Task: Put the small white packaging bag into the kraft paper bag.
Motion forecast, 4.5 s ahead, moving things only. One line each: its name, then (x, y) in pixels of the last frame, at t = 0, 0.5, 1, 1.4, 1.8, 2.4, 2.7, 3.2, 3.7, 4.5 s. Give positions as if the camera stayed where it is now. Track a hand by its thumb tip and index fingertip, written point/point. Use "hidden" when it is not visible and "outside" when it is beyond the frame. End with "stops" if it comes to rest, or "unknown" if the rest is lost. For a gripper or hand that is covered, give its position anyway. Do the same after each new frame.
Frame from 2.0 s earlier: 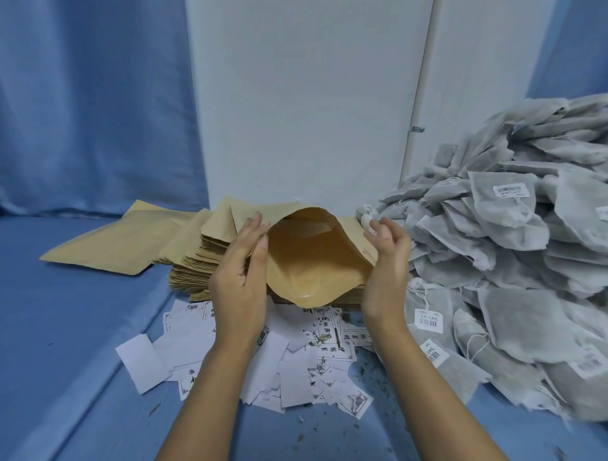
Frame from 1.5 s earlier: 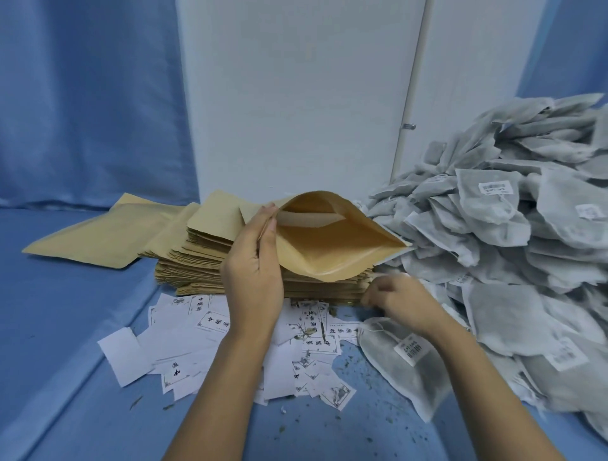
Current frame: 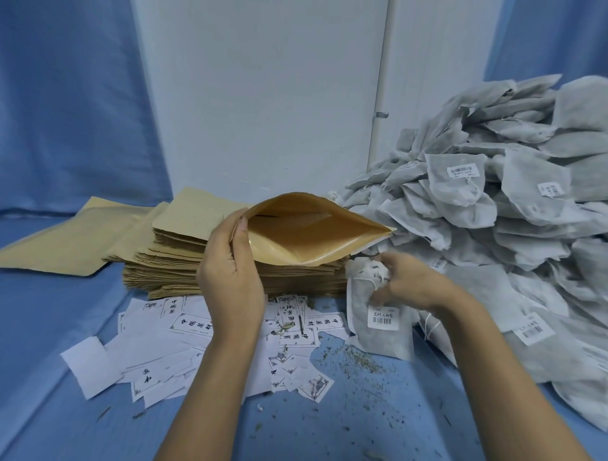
kraft paper bag: (309, 230) (275, 230) (267, 220) (277, 220) (287, 221) (304, 222) (298, 210) (297, 207) (270, 182) (276, 211)
bunch of white sachets: (380, 309) (346, 239) (329, 215) (307, 232) (294, 230) (283, 213) (281, 204) (282, 202) (254, 180) hidden
bunch of white sachets: hidden hidden hidden hidden hidden hidden hidden (370, 231) (356, 195) (307, 226)
left hand: (238, 221)/(248, 207) (255, 237)/(258, 215) (252, 216)/(256, 202) (272, 219)/(272, 205) (272, 224)/(273, 210) (244, 205)/(255, 202) (234, 194)/(243, 189) (234, 192)/(245, 191) (196, 174)/(202, 166) (258, 211)/(255, 194)
right hand: (372, 304)/(367, 278) (370, 265)/(365, 207) (336, 229)/(369, 195) (327, 252)/(320, 217) (314, 232)/(302, 229) (379, 230)/(362, 233) (357, 258)/(356, 250) (350, 259)/(349, 242) (361, 199)/(376, 173) (327, 223)/(315, 219)

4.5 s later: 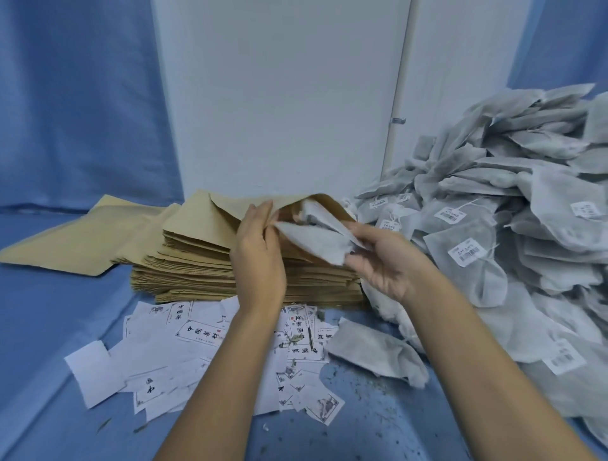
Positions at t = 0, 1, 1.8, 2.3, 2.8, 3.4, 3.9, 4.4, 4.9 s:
kraft paper bag: (290, 219) (301, 226) (300, 229) (316, 228) (320, 228) (321, 228) (306, 223) (312, 226) (311, 225)
bunch of white sachets: (321, 235) (310, 241) (315, 233) (319, 228) (313, 225) (317, 225) hidden hidden hidden
white sachet: hidden hidden hidden hidden (387, 263) (380, 260) (342, 232) (328, 234) (314, 236)
left hand: (272, 219)/(268, 200) (288, 233)/(290, 221) (292, 236)/(293, 226) (282, 216)/(290, 208) (269, 211)/(283, 209) (274, 211)/(287, 210) (279, 217)/(287, 211) (303, 239)/(304, 224) (295, 234)/(296, 220)
right hand: (342, 233)/(330, 229) (316, 237)/(325, 244) (320, 251)/(321, 238) (360, 245)/(362, 263) (403, 287)/(411, 251) (368, 265)/(369, 273) (372, 244)/(367, 222) (328, 220)/(328, 204) (322, 227)/(317, 230)

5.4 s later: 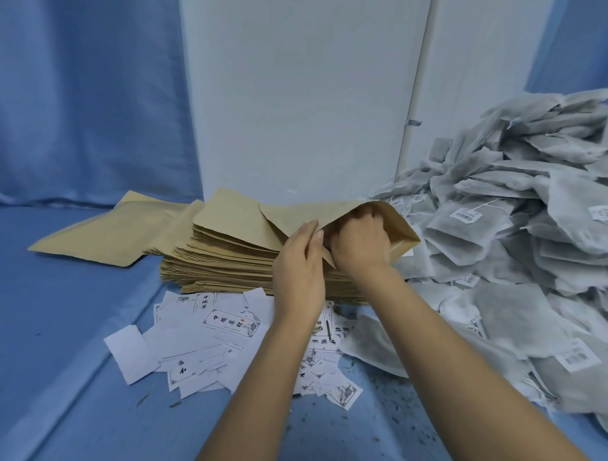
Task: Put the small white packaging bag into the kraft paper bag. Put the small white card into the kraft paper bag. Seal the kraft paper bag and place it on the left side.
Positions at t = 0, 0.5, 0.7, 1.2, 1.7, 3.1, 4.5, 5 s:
kraft paper bag: (328, 221) (327, 232) (327, 237) (328, 239) (320, 235) (317, 237) (316, 241) (307, 245)
white sachet: (334, 233) (334, 233) (332, 231) (331, 233) (329, 231) (348, 245) hidden hidden
small white card: hidden hidden (292, 329) (284, 309) (327, 250) hidden hidden hidden
left hand: (318, 229)/(318, 216) (292, 243)/(293, 228) (293, 240)/(296, 226) (291, 241)/(294, 230) (288, 241)/(294, 229) (299, 270)/(297, 280) (284, 261)/(278, 270) (278, 262)/(280, 275)
right hand: (336, 226)/(340, 223) (299, 276)/(288, 282) (298, 332)/(286, 319) (290, 299)/(282, 300) (339, 257)/(336, 253) (301, 251)/(305, 270) (313, 264)/(319, 276) (301, 269)/(310, 283)

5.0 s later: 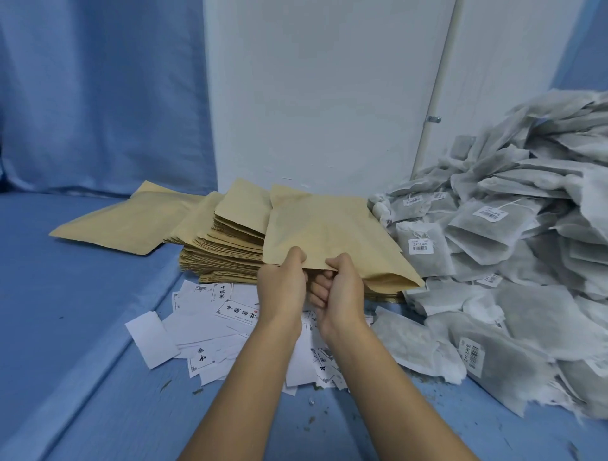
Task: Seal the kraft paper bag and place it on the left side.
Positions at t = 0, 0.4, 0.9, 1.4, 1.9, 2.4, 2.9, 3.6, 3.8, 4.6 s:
kraft paper bag: (331, 238) (318, 237) (298, 232) (276, 224) (267, 218) (273, 223) (299, 232) (286, 231) (259, 219) (126, 193)
left hand: (300, 254)/(303, 266) (299, 252)/(300, 258) (308, 256)/(310, 266) (304, 256)/(299, 266) (303, 262)/(305, 275) (305, 258)/(306, 274) (287, 251)/(288, 267) (255, 237)/(263, 232) (269, 245)/(262, 234) (134, 205)/(154, 208)
right hand: (322, 262)/(332, 276) (323, 262)/(335, 276) (319, 265)/(327, 280) (324, 272)/(335, 281) (307, 270)/(310, 276) (324, 256)/(321, 270) (337, 263)/(343, 267) (318, 270)/(321, 272) (312, 264)/(305, 264) (173, 190)/(180, 185)

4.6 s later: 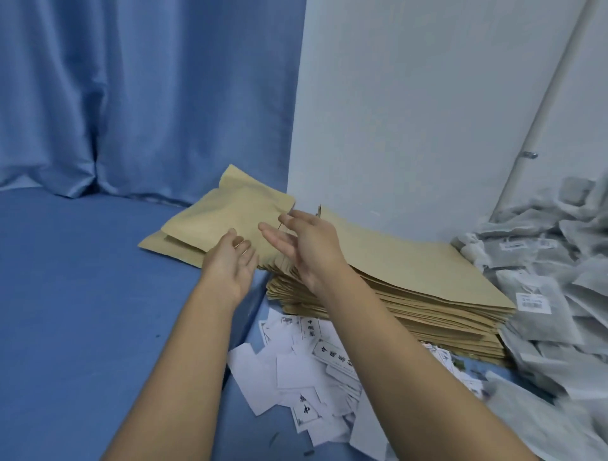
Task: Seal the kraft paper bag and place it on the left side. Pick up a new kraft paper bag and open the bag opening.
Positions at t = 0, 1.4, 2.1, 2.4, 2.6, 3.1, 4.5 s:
kraft paper bag: (233, 217) (262, 234) stops
kraft paper bag: (399, 261) (416, 270) (417, 273) (422, 273) (430, 270) (428, 275) (459, 283)
left hand: (236, 229)/(253, 233) (426, 305)/(439, 272) (428, 313)/(433, 310) (438, 301)/(449, 256) (438, 296)/(443, 247) (368, 304)/(387, 251) (440, 280)/(454, 274)
right hand: (282, 220)/(283, 212) (432, 315)/(446, 312) (430, 322)/(433, 307) (433, 312)/(449, 308) (437, 318)/(459, 320) (487, 306)/(476, 301) (514, 277)/(527, 262)

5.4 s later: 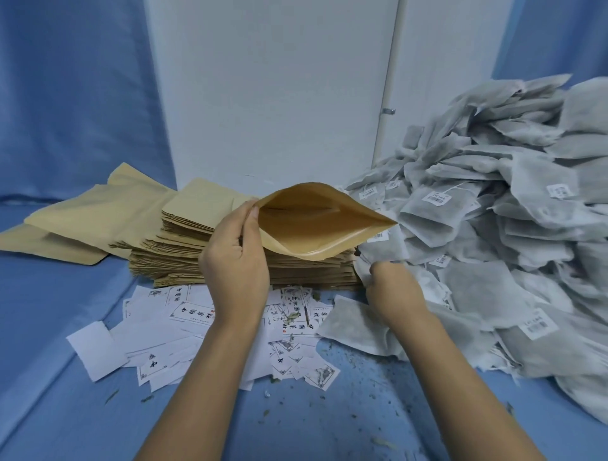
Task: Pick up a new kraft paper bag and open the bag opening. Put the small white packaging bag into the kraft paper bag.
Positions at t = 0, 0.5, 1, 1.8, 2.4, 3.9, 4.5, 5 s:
bunch of white sachets: (363, 328) (356, 325) (367, 331) (352, 328) (350, 327) (332, 243) hidden hidden
white sachet with barcode: (460, 337) (460, 337) (460, 337) (460, 337) (460, 337) (460, 337) (460, 337) (433, 332)
left hand: (251, 210)/(256, 191) (238, 207)/(241, 192) (236, 207)/(240, 191) (232, 207)/(237, 192) (240, 211)/(244, 195) (306, 234)/(304, 228) (305, 238)/(303, 232) (307, 218)/(301, 211)
right hand: (380, 282)/(379, 289) (321, 273)/(336, 295) (349, 316)/(350, 311) (347, 301)/(340, 294) (337, 316)/(351, 299) (340, 240)/(331, 234) (308, 243)/(293, 242) (388, 267)/(394, 280)

